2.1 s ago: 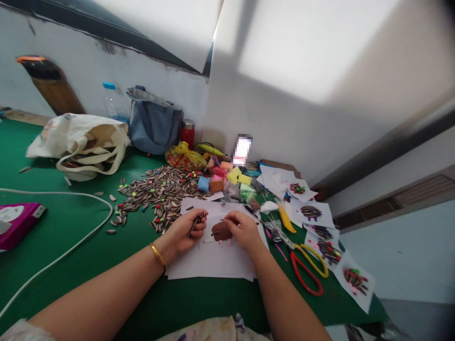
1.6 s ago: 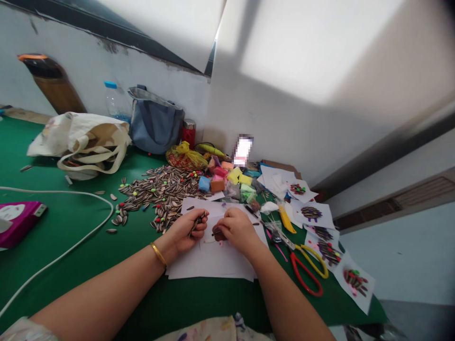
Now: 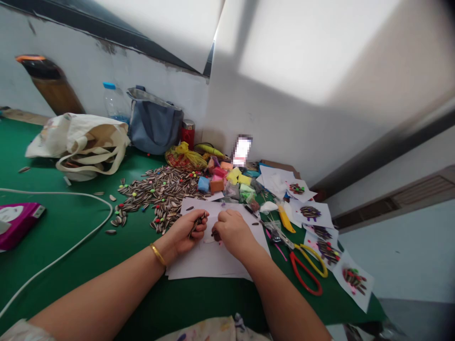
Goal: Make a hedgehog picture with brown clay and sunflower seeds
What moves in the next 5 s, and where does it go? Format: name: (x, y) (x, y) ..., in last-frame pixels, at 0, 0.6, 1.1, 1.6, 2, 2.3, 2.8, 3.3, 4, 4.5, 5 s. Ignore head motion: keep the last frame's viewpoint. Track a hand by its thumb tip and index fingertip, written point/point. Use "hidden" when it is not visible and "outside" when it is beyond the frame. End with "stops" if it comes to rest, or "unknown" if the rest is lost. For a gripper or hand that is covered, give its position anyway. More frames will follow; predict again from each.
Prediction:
handful of sunflower seeds: (198, 223) (197, 223) (197, 222) (196, 222) (197, 222) (203, 226) (206, 233) (195, 220) (197, 226) (197, 228) (194, 221)
left hand: (207, 213)/(206, 215) (207, 213)/(206, 215) (206, 212)/(206, 215) (205, 211)/(205, 214) (206, 211)/(209, 212) (212, 217)/(212, 221) (217, 221)/(214, 228) (198, 211)/(198, 208) (205, 212)/(209, 210) (206, 214)/(206, 213) (201, 208)/(199, 212)
right hand: (215, 236)/(216, 233) (216, 236)/(216, 231) (223, 227)/(214, 223) (236, 223)/(227, 217) (236, 222)/(227, 217) (225, 224)/(219, 216) (218, 230)/(215, 219) (219, 225)/(215, 218) (206, 228)/(203, 224) (204, 228)/(202, 230) (227, 216)/(225, 217)

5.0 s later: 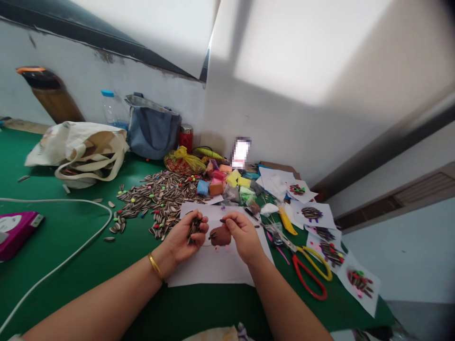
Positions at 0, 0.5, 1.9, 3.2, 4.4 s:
single sunflower seed: (223, 221) (221, 237) (213, 242) hidden hidden
left hand: (200, 212)/(199, 217) (197, 211)/(195, 215) (198, 211)/(196, 215) (206, 219)/(206, 222) (199, 214)/(196, 214)
right hand: (226, 220)/(224, 221) (228, 236)/(224, 240) (217, 243)/(214, 242) (193, 239)/(197, 241) (229, 240)/(225, 238)

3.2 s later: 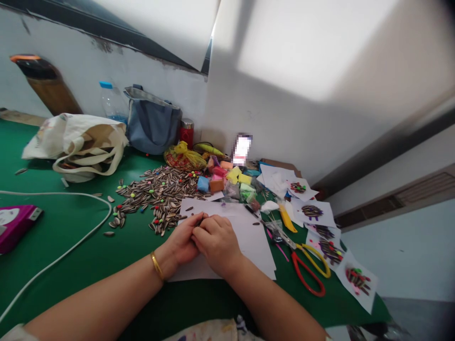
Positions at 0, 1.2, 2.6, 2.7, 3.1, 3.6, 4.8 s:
single sunflower seed: hidden (222, 235) (214, 238) (214, 238) (213, 238) (214, 238) hidden
left hand: (206, 215)/(206, 218) (199, 209)/(197, 210) (196, 209)/(196, 209) (197, 208)/(196, 209) (197, 209)/(196, 210) (197, 209)/(196, 210) (201, 211)/(200, 212)
right hand: (193, 234)/(197, 237) (229, 236)/(225, 234) (219, 241)/(215, 240) (219, 240)/(215, 240) (219, 239)/(215, 240) (218, 239)/(214, 239) (216, 217)/(212, 218)

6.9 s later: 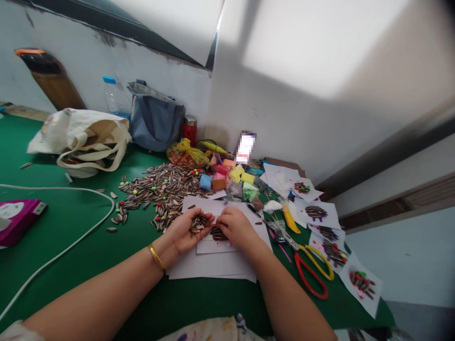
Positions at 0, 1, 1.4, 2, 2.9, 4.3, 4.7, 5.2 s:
single sunflower seed: hidden hidden (217, 215) (222, 217) (220, 223) (219, 225) hidden hidden
right hand: (218, 223)/(216, 227) (213, 221)/(209, 217) (223, 216)/(219, 215) (227, 219)/(221, 217) (224, 221)/(221, 224) (221, 222)/(219, 226) (224, 220)/(218, 220) (219, 220)/(213, 219)

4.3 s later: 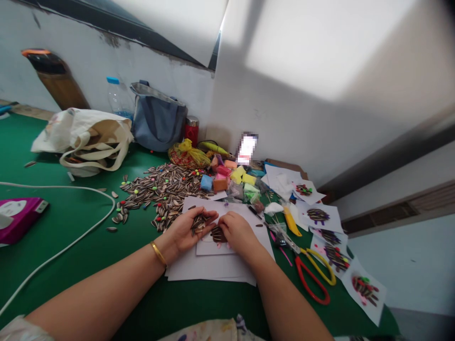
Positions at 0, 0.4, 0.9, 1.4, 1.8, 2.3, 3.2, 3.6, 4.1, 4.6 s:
single sunflower seed: hidden hidden (214, 221) (229, 221) (221, 227) (220, 229) hidden hidden hidden hidden
right hand: (221, 223)/(219, 227) (225, 221)/(218, 221) (220, 221)/(214, 221) (233, 220)/(231, 222) (225, 226)/(224, 229) (223, 227)/(223, 229) (221, 223)/(219, 225) (200, 232)/(196, 225) (217, 223)/(209, 216) (231, 221)/(227, 221)

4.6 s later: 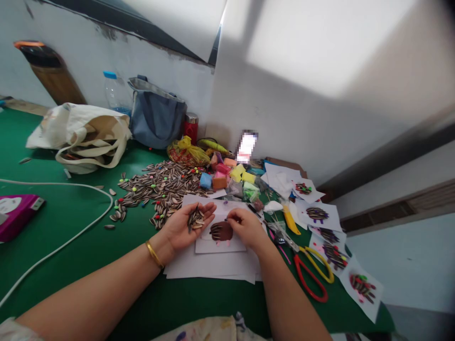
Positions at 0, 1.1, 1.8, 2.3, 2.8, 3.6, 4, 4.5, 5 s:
handful of sunflower seeds: (196, 219) (196, 219) (196, 219) (198, 223) (198, 227) (202, 229) (201, 228) (200, 223) (196, 220)
single sunflower seed: hidden hidden hidden hidden hidden (207, 216) (206, 218) (220, 212) (229, 220)
left hand: (200, 207)/(200, 206) (200, 207)/(200, 206) (200, 207)/(201, 206) (204, 209)/(207, 208) (207, 212)/(207, 213) (209, 214)/(210, 214) (208, 213)/(209, 214) (206, 211)/(206, 210) (202, 208)/(201, 207)
right hand: (230, 219)/(226, 219) (227, 221)/(221, 222) (226, 222)/(220, 224) (208, 225)/(203, 223) (201, 228)/(201, 227) (214, 222)/(207, 219) (214, 223)/(209, 221) (226, 214)/(221, 212) (233, 218)/(231, 221)

